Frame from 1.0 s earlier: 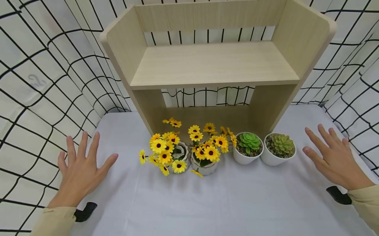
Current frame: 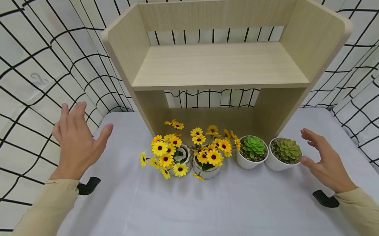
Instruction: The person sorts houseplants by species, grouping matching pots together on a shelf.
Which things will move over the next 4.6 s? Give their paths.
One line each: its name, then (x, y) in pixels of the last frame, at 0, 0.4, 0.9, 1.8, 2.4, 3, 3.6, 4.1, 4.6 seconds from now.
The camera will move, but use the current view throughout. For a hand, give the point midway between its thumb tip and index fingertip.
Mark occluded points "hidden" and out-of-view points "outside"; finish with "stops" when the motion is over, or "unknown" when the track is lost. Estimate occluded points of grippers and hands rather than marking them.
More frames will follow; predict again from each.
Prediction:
olive-green succulent in white pot: (284, 154) (284, 154) (284, 154) (284, 154) (284, 154) (284, 153) (292, 148) (301, 136) (311, 119)
left hand: (93, 114) (89, 100) (93, 77) (110, 62) (116, 68) stops
right hand: (290, 142) (283, 148) (278, 150) (277, 153) (278, 154) (278, 153) (285, 148) (293, 137) (304, 120)

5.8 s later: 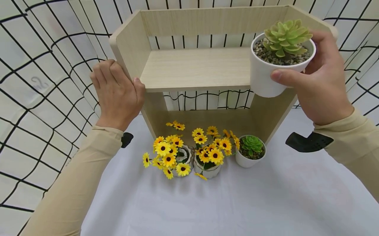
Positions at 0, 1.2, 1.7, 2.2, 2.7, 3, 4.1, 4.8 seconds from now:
olive-green succulent in white pot: (281, 59) (248, 40) stops
right hand: (274, 57) (243, 33) (246, 28) (257, 29) (265, 55) (266, 78) (263, 141) (256, 151)

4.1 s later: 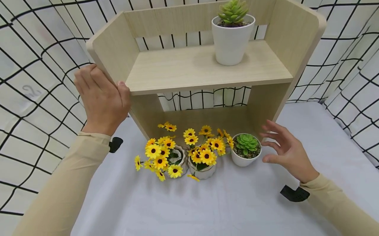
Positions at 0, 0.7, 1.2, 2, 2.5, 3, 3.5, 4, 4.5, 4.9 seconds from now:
bright green succulent in white pot: (246, 149) (246, 149) (246, 149) (244, 150) (243, 152) (241, 152) (242, 152) (248, 145) (250, 134) (247, 127)
right hand: (256, 139) (251, 149) (246, 149) (240, 152) (238, 153) (235, 152) (237, 152) (241, 146) (244, 136) (241, 129)

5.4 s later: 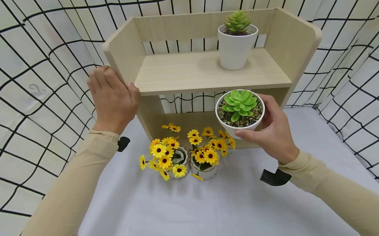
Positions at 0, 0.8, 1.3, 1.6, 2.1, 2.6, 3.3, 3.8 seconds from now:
bright green succulent in white pot: (240, 112) (215, 74) (196, 59) (185, 58) (174, 54) (169, 49) (171, 47) (172, 48)
right hand: (234, 115) (210, 76) (192, 58) (181, 57) (169, 51) (163, 46) (165, 44) (167, 45)

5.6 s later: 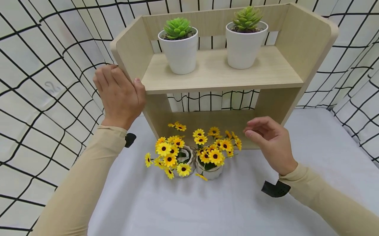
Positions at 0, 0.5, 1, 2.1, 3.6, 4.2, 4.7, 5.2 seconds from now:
yellow-orange flowers in stone pot: (211, 157) (211, 157) (211, 157) (211, 157) (212, 158) (212, 158) (216, 149) (218, 133)
right hand: (239, 129) (238, 147) (228, 158) (208, 160) (209, 161) (209, 161) (213, 154) (214, 140)

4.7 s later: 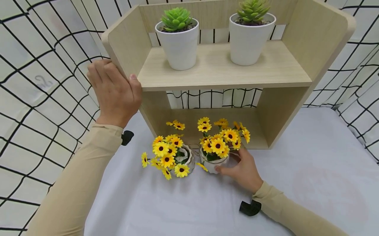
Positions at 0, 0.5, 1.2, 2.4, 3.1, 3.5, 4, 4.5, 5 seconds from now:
yellow-orange flowers in stone pot: (216, 149) (218, 133) (221, 117) (234, 110) stops
right hand: (213, 154) (214, 140) (217, 124) (229, 117) (231, 122) (232, 130) (210, 144) (187, 154) (177, 155)

